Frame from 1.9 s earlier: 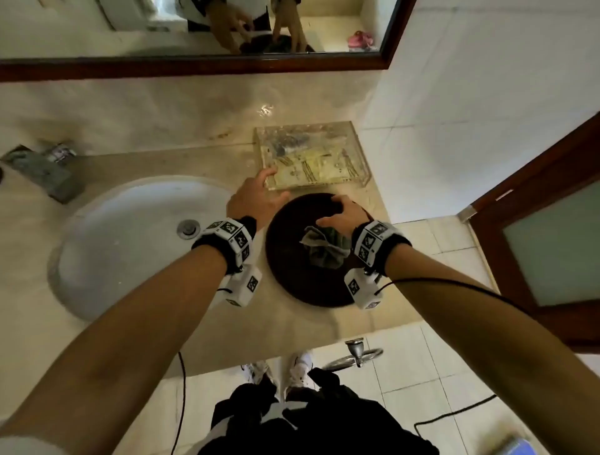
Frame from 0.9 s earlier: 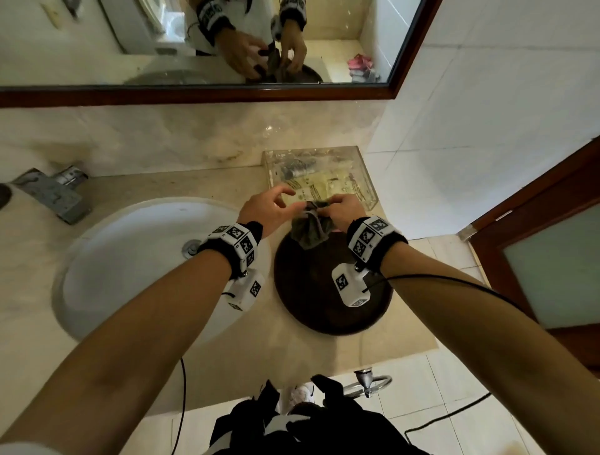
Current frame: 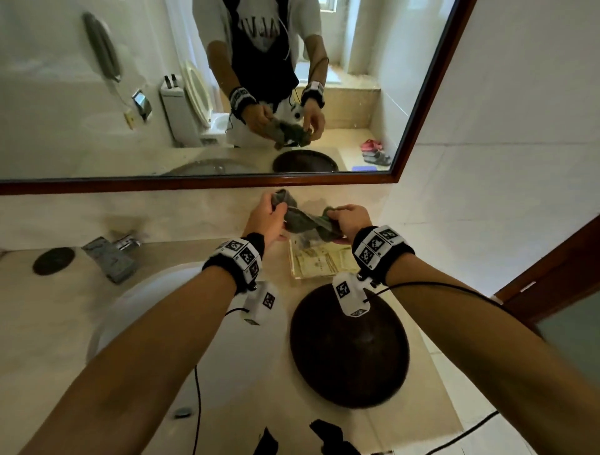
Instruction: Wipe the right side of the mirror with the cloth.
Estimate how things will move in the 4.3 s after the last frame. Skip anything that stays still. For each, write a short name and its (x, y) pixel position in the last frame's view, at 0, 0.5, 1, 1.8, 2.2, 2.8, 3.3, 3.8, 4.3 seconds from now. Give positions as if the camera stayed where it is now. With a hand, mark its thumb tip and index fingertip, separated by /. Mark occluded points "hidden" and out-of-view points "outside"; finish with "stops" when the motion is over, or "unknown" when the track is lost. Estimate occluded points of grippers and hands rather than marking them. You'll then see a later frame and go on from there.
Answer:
dark green cloth: (305, 219) (295, 198) (303, 183) (294, 139) (333, 104) outside outside outside outside
left hand: (283, 203)/(285, 200) (283, 172)/(286, 169) (285, 163)/(259, 148) (291, 123)/(283, 122) (313, 108)/(330, 84) outside outside outside outside
right hand: (327, 211)/(330, 212) (304, 211)/(304, 192) (313, 182)/(304, 174) (304, 117)/(298, 123) (329, 99)/(327, 75) outside outside (354, 9)/outside outside

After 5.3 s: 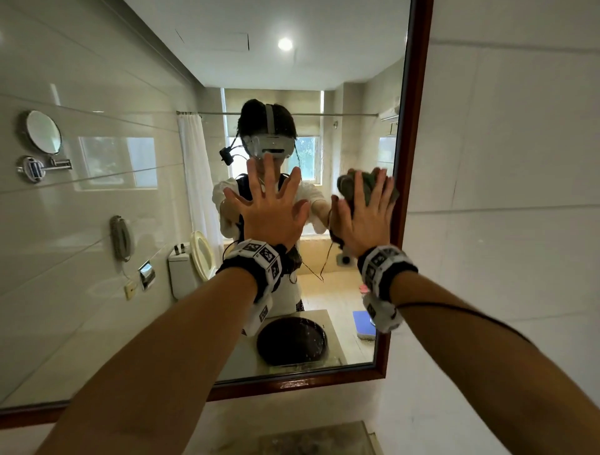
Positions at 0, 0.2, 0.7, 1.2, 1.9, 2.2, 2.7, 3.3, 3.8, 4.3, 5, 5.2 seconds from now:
dark green cloth: (365, 190) (369, 156) (348, 181) (300, 184) (320, 195) (321, 208) (335, 252) (355, 260) (364, 228) (354, 209) (309, 261) (307, 236)
left hand: (309, 198)/(293, 165) (308, 198)/(293, 165) (300, 199)/(283, 161) (273, 215)/(258, 174) (286, 244)/(276, 206) (291, 240)/(282, 203) (307, 251)/(297, 208) (314, 251)/(306, 211) (315, 250)/(304, 210) (314, 250)/(304, 211) (297, 280)/(291, 274) (289, 254)/(282, 255)
right hand: (341, 199)/(359, 173) (346, 167)/(360, 139) (329, 193)/(340, 164) (284, 204)/(281, 175) (304, 214)/(303, 184) (316, 234)/(309, 198) (333, 275)/(319, 249) (343, 274)/(349, 247) (344, 236)/(355, 208) (336, 218)/(342, 190) (319, 279)/(307, 243) (309, 252)/(301, 233)

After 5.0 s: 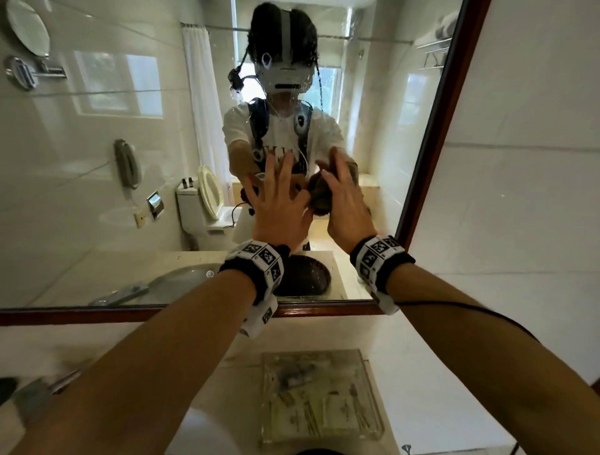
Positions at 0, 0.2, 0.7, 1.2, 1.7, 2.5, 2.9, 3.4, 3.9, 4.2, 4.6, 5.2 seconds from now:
dark green cloth: (325, 190) (325, 161) (310, 254) (323, 181) (318, 300) (368, 190) (355, 295) (380, 229) (376, 228) (363, 273) (311, 296) (234, 299)
left hand: (310, 210)/(304, 203) (304, 179)/(296, 180) (289, 244)/(285, 212) (287, 214)/(286, 175) (298, 235)/(290, 191) (342, 235)/(335, 186) (342, 251)/(338, 206) (344, 252)/(338, 208) (338, 249)/(335, 204) (321, 261)/(321, 217) (266, 267)/(267, 227) (210, 274)/(219, 231)
right hand: (333, 211)/(325, 169) (327, 179)/(320, 157) (310, 263)/(312, 255) (324, 195)/(314, 176) (316, 315)/(314, 305) (374, 183)/(376, 174) (351, 305)/(353, 298) (382, 235)/(381, 228) (377, 235)/(380, 226) (372, 277)/(374, 265) (316, 307)/(323, 295) (241, 306)/(243, 296)

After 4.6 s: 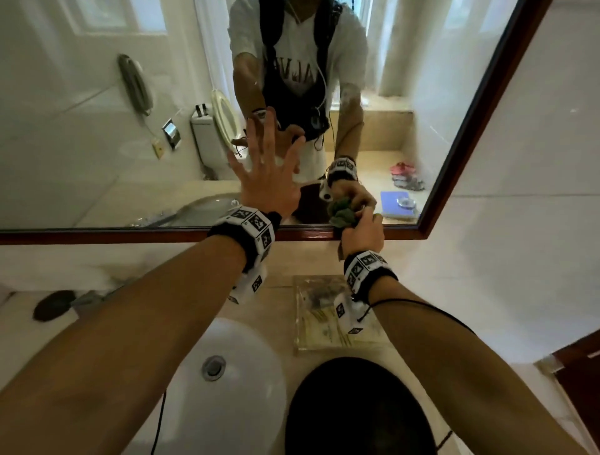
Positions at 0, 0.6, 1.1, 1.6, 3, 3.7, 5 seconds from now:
dark green cloth: (345, 220) (264, 222) (372, 197) (343, 186) (295, 194) (194, 208) (154, 200)
left hand: (298, 185)/(299, 138) (238, 194)/(245, 143) (255, 188)/(250, 143) (215, 192)/(213, 134) (172, 197)/(151, 144) (116, 203)/(92, 148) (121, 198)/(114, 141)
right hand: (351, 231)/(358, 218) (272, 229)/(273, 218) (369, 198)/(394, 201) (331, 177)/(359, 194) (282, 180)/(306, 198) (183, 215)/(219, 218) (161, 193)/(162, 183)

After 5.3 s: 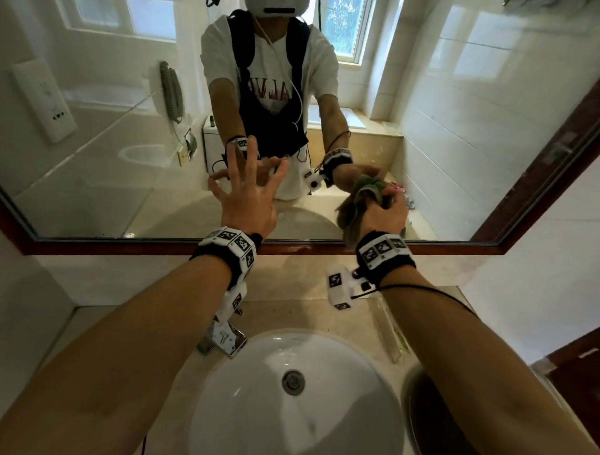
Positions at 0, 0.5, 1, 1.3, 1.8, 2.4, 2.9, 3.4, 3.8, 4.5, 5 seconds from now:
dark green cloth: (362, 206) (383, 212) (333, 227) (261, 228) (304, 230) (281, 211) (201, 208) (291, 227) (263, 229) (177, 235) (269, 230)
left hand: (276, 210)/(283, 157) (266, 213)/(281, 158) (240, 212)/(253, 157) (205, 211)/(213, 158) (210, 211)/(208, 160) (187, 214)/(204, 163) (143, 212)/(155, 160) (148, 210)/(159, 163) (145, 210)/(155, 162) (109, 214)/(127, 161) (142, 222)/(133, 164)
right hand: (364, 197)/(373, 189) (382, 214)/(389, 205) (330, 237)/(334, 227) (261, 236)/(264, 226) (312, 228)/(318, 221) (287, 203)/(298, 198) (204, 213)/(207, 199) (298, 223)/(307, 214) (265, 234)/(267, 230) (185, 229)/(189, 228) (280, 225)/(288, 222)

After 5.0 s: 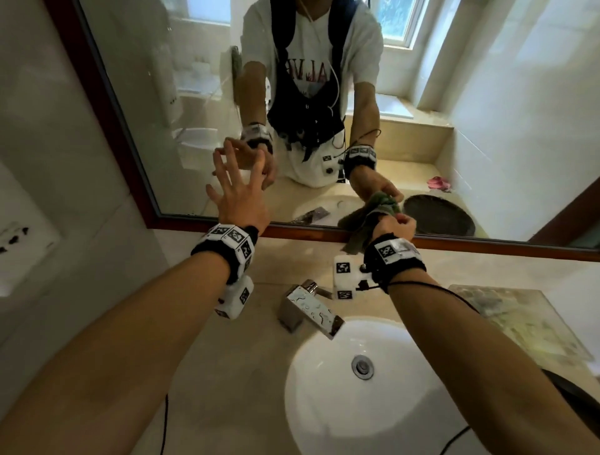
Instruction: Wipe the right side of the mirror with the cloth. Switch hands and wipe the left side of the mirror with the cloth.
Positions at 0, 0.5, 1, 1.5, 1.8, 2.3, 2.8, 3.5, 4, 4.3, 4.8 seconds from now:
dark green cloth: (372, 221) (384, 208) (307, 189) (254, 187) (270, 178) (236, 162) (176, 93) (192, 103) outside outside (169, 72)
left hand: (257, 206)/(259, 152) (269, 208)/(268, 151) (232, 195)/(225, 171) (250, 200)/(242, 173) (278, 191)/(266, 166) (234, 170)/(233, 160) (160, 95)/(164, 80) (199, 121)/(204, 103) outside outside (189, 90)/(189, 83)
right hand: (385, 217)/(393, 215) (402, 196)/(411, 196) (316, 176)/(324, 171) (264, 172)/(258, 171) (292, 168)/(276, 172) (244, 184)/(242, 158) (219, 134)/(203, 82) (225, 116)/(219, 44) (203, 52)/outside (183, 23)/outside (206, 79)/outside

